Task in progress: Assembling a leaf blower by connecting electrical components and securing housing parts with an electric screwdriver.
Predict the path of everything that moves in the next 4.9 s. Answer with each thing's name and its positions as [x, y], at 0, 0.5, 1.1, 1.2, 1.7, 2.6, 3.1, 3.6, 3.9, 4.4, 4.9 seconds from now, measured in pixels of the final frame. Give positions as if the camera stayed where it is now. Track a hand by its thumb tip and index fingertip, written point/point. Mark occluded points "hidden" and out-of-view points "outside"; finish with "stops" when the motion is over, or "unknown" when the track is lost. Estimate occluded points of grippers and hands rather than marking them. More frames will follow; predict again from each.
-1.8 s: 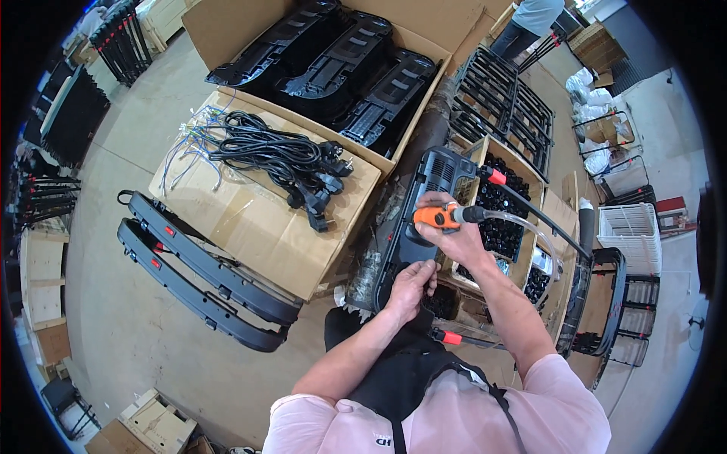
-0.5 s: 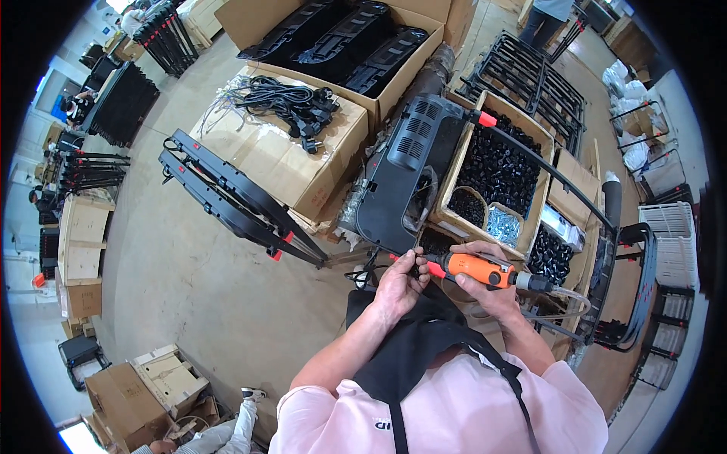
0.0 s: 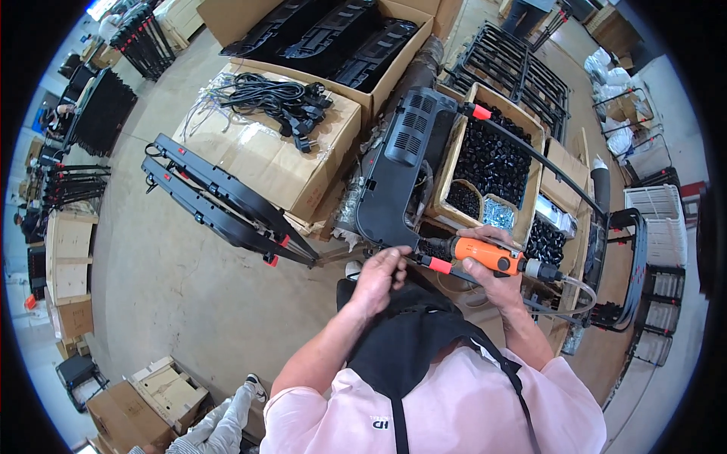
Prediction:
orange electric screwdriver: [491, 257] [480, 266] [446, 264] [442, 265] [443, 257] [443, 252] [419, 249] [403, 250] [406, 245] [425, 221] [421, 210]
handful of black screws: [398, 271] hidden hidden hidden [382, 270] [388, 265] [392, 276] [387, 262] [383, 253] [378, 240] [380, 232]
left hand: [397, 250]/[409, 250] [408, 230]/[409, 227] [405, 229]/[404, 227] [392, 218]/[402, 224] [375, 249]/[390, 254] [381, 245]/[394, 246] [388, 255]/[401, 258] [382, 256]/[387, 262] [371, 250]/[379, 250] [367, 215]/[379, 218] [369, 208]/[382, 211]
right hand: [465, 265]/[478, 233] [455, 275]/[465, 243] [430, 275]/[430, 249] [427, 275]/[426, 251] [427, 273]/[422, 245] [420, 267]/[419, 236] [402, 262]/[398, 234] [389, 261]/[383, 236] [392, 259]/[386, 233] [403, 238]/[402, 203] [399, 224]/[398, 190]

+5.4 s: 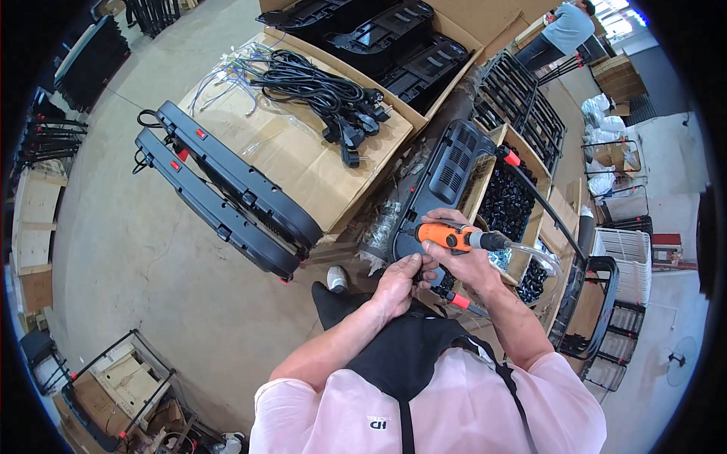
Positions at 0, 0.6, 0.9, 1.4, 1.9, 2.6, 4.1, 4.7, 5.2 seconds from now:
orange electric screwdriver: [450, 236] [439, 231] [439, 232] [509, 231] [561, 197] [532, 144] [542, 144] [529, 124] [510, 118]
handful of black screws: [417, 279] [418, 264] [418, 255] [418, 241] [496, 201] [489, 214] [477, 163] [486, 167] [484, 182]
left hand: [415, 254]/[430, 258] [410, 257]/[413, 268] [398, 255]/[404, 257] [414, 214]/[427, 221] [493, 182]/[502, 188] [491, 197]/[495, 203] [470, 142]/[479, 147] [478, 149]/[491, 153] [481, 162]/[488, 168]
right hand: [428, 246]/[432, 216] [418, 243]/[419, 221] [417, 244]/[418, 221] [486, 241]/[492, 206] [547, 197]/[551, 175] [519, 147]/[521, 132] [530, 148]/[527, 130] [516, 128]/[516, 111] [498, 124]/[498, 112]

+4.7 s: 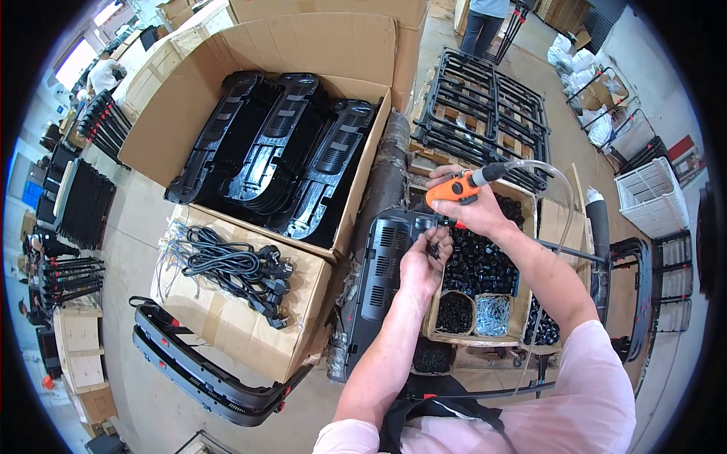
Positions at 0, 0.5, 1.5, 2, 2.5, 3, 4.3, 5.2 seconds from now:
orange electric screwdriver: [456, 188] [432, 188] [436, 224] [416, 215] [391, 210] [388, 209] [456, 453] [515, 428]
handful of black screws: [433, 250] [433, 272] [395, 264] [405, 265] hidden hidden [408, 425] hidden
left hand: [417, 233]/[434, 229] [422, 251]/[435, 250] [378, 247]/[389, 244] [387, 252]/[402, 245] [408, 304]/[417, 298] [386, 342]/[397, 339] [412, 407]/[420, 413] [440, 350]/[439, 347]
right hand: [436, 207]/[434, 177] [419, 206]/[416, 187] [419, 250]/[411, 214] [397, 239]/[392, 204] [379, 231]/[376, 214] [377, 233]/[372, 212] [438, 452]/[452, 432] [505, 428]/[512, 409]

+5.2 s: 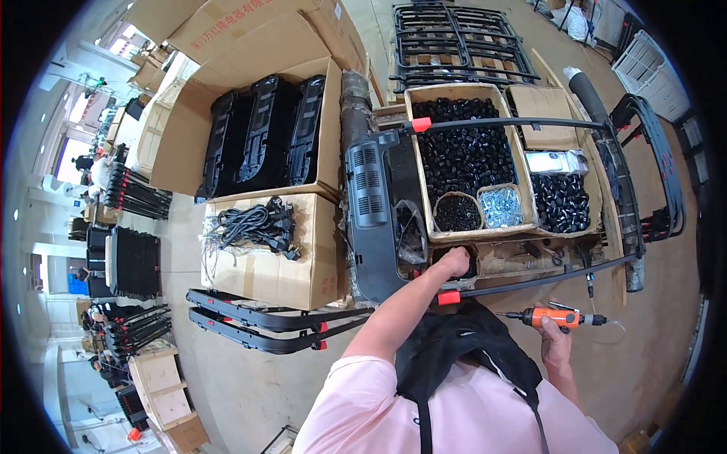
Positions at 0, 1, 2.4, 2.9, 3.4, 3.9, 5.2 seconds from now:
orange electric screwdriver: [556, 318] [524, 170] [500, 158] stops
small black plastic foot: hidden hidden [467, 203] [468, 226] [454, 236] [443, 247] [358, 256]
small black plastic foot: hidden hidden [467, 218] [461, 236] [455, 256] [445, 266] [397, 294]
left hand: [465, 259]/[465, 258] [465, 189]/[464, 187] [464, 206]/[469, 199] [464, 227]/[469, 220] [451, 239]/[455, 231] [438, 250]/[444, 244] [388, 291]/[402, 283]
right hand: [545, 321]/[551, 299] [514, 172]/[520, 163] [504, 219]/[501, 213] [495, 207]/[501, 204] [481, 186]/[478, 194] [441, 237]/[443, 234] [366, 262]/[358, 250]

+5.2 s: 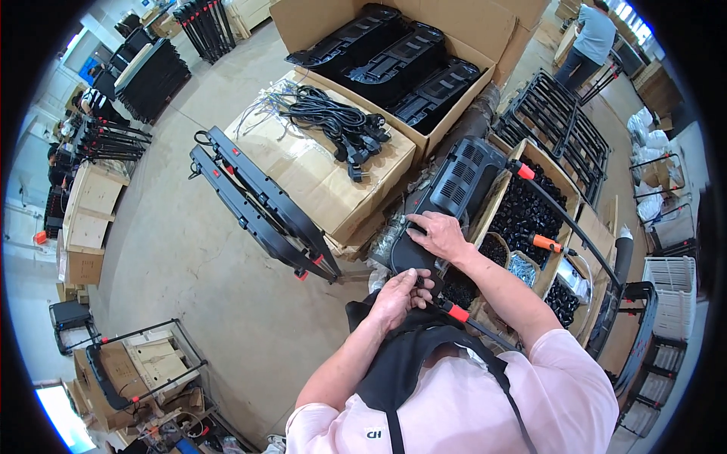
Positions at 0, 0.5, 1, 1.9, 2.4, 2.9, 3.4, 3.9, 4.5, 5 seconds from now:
orange electric screwdriver: [548, 243] [548, 243] [548, 243] [548, 243] [548, 243] [548, 243] [548, 243] [548, 243] [548, 243] [536, 232]
handful of black screws: hidden hidden hidden hidden hidden hidden hidden [494, 246] [489, 258] [469, 273]
small black plastic foot: [418, 280] [431, 259] [447, 243] [451, 157] hidden hidden hidden hidden hidden hidden
left hand: [414, 272]/[428, 274] [426, 258]/[437, 255] [444, 241]/[455, 247] [438, 234]/[452, 244] [438, 243]/[449, 251] [463, 266]/[469, 273] [463, 260]/[469, 268] [478, 231]/[484, 239] [488, 244]/[496, 251] [481, 260]/[485, 258]
right hand: [411, 234]/[412, 218] [445, 225]/[437, 216] [456, 234]/[450, 228] [451, 165]/[453, 155] [483, 192]/[485, 189] [477, 261]/[483, 250] [478, 258]/[474, 252] [493, 252]/[491, 247] [528, 253]/[531, 252] [521, 227]/[533, 227]

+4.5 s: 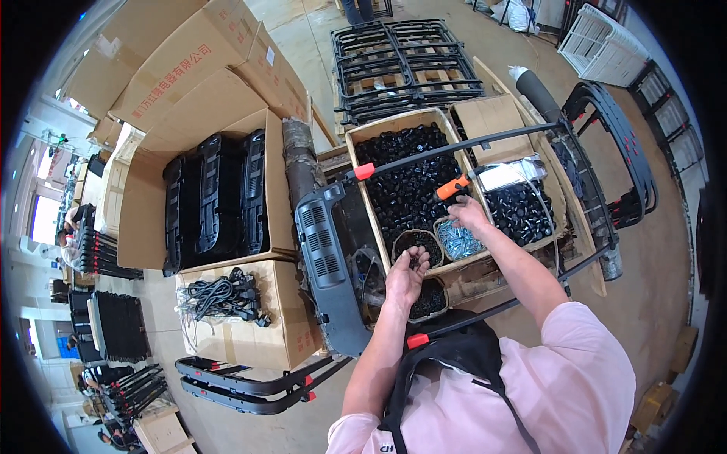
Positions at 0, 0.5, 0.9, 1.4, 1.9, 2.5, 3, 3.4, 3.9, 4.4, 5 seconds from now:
orange electric screwdriver: [453, 187] [433, 189] [441, 194] [404, 253] [371, 257] [323, 228] [300, 212] [286, 211] [286, 216] [310, 249] [304, 233]
handful of black screws: [413, 261] [403, 298] [392, 304] [374, 277] [360, 277] [365, 279] [357, 282] [353, 280] [347, 278] [337, 268] [349, 270]
left hand: [402, 252]/[413, 250] [401, 281]/[406, 271] [378, 286]/[387, 283] [356, 263]/[367, 259] [342, 263]/[350, 258] [351, 265]/[361, 257] [346, 269]/[354, 260] [343, 268]/[353, 260] [331, 262]/[341, 256] [319, 257]/[327, 251] [333, 259]/[342, 252]
right hand: [447, 209]/[452, 201] [422, 196]/[431, 182] [425, 205]/[431, 188] [394, 263]/[394, 230] [367, 264]/[372, 232] [319, 236]/[323, 207] [299, 225]/[299, 199] [293, 226]/[288, 207] [291, 229]/[288, 205] [313, 261]/[314, 228] [304, 244]/[305, 216]

